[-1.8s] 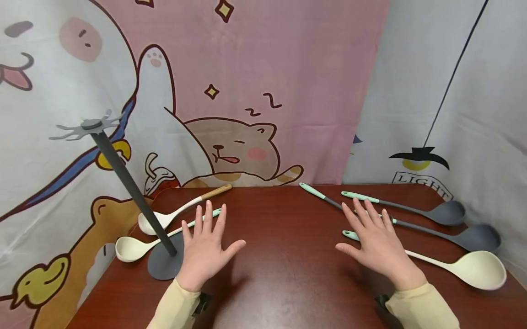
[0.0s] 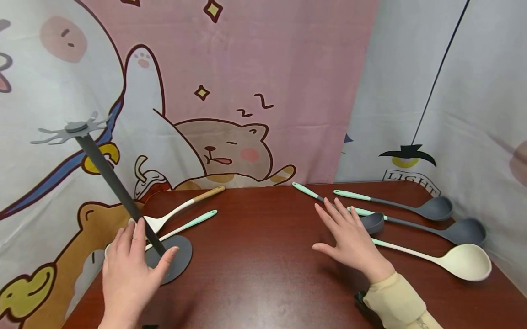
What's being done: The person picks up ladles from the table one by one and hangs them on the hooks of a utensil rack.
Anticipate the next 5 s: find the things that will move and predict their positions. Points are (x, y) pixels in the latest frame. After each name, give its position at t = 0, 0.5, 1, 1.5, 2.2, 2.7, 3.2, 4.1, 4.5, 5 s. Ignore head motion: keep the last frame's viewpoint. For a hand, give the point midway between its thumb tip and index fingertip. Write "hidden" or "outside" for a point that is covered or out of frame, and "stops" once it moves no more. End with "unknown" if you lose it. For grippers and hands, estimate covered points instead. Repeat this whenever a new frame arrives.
gray utensil rack: (121, 193) (121, 193) (121, 193) (121, 193) (122, 193) (130, 191) (183, 179) (250, 159) (268, 154) (278, 156)
left hand: (161, 235) (147, 224) (139, 208) (143, 208) (144, 210) (152, 208) (200, 196) (264, 174) (281, 172) (289, 172)
right hand: (318, 226) (310, 222) (314, 215) (319, 204) (321, 196) (322, 194) (319, 193) (318, 194) (317, 193) (319, 197)

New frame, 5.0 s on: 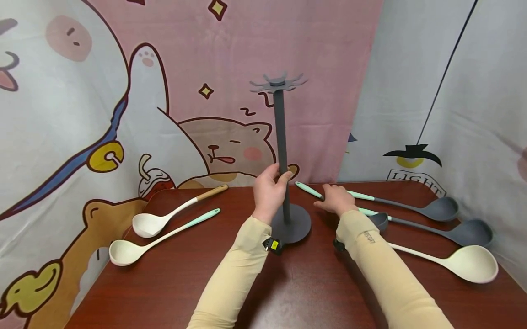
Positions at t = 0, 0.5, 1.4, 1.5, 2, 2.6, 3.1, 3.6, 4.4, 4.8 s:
gray ladle with mint handle: (324, 198) (324, 198) (330, 201) (329, 202) (330, 201) (331, 201) (335, 200) (335, 189) (331, 168) (332, 163)
right hand: (323, 196) (325, 199) (331, 203) (332, 203) (334, 202) (336, 201) (339, 198) (341, 190) (337, 167) (339, 162)

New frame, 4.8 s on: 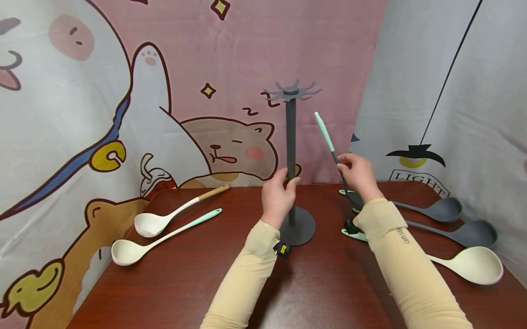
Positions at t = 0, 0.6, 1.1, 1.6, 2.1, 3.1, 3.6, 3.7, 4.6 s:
gray ladle with mint handle: (338, 163) (340, 152) (339, 142) (338, 136) (332, 134) (323, 137) (318, 138) (318, 138) (312, 144)
right hand: (342, 162) (343, 152) (341, 144) (338, 139) (332, 137) (323, 141) (319, 142) (318, 143) (313, 149)

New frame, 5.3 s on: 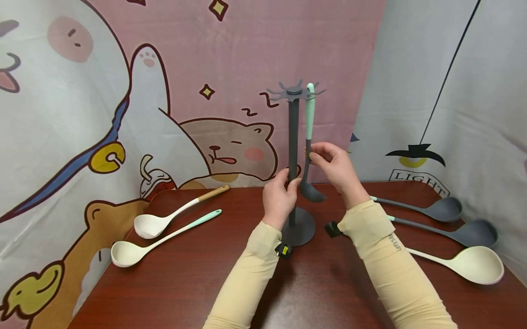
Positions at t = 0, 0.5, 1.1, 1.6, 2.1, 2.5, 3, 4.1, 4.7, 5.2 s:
right hand: (312, 151) (313, 162) (320, 178) (328, 195) (337, 206) (349, 217) (363, 225) (388, 241) (394, 246) (397, 248)

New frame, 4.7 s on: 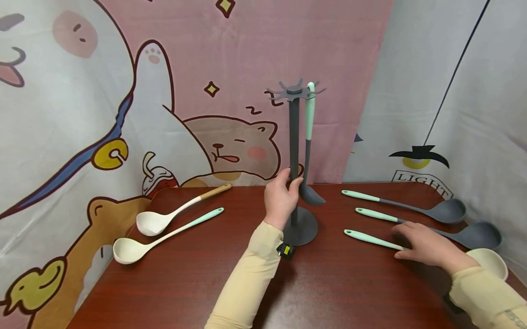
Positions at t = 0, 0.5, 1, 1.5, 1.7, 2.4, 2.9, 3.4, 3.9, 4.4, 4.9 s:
cream ladle with mint handle: (416, 252) (416, 252) (414, 251) (411, 251) (410, 251) (404, 244) (394, 234) (388, 225) (384, 220) (381, 211) (375, 197)
right hand: (397, 247) (400, 249) (401, 251) (401, 252) (401, 252) (393, 245) (386, 235) (381, 224) (376, 217) (374, 208) (369, 194)

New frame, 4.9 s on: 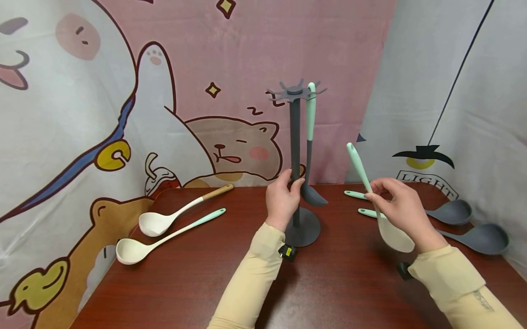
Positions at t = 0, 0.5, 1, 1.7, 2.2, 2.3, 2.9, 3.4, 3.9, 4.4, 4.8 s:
cream ladle with mint handle: (373, 201) (368, 186) (360, 178) (352, 165) (346, 160) (346, 159) (337, 158) (333, 158) (330, 159) (324, 160) (320, 161)
right hand: (372, 195) (369, 182) (362, 175) (353, 161) (349, 157) (348, 156) (338, 153) (333, 153) (330, 153) (325, 155) (321, 157)

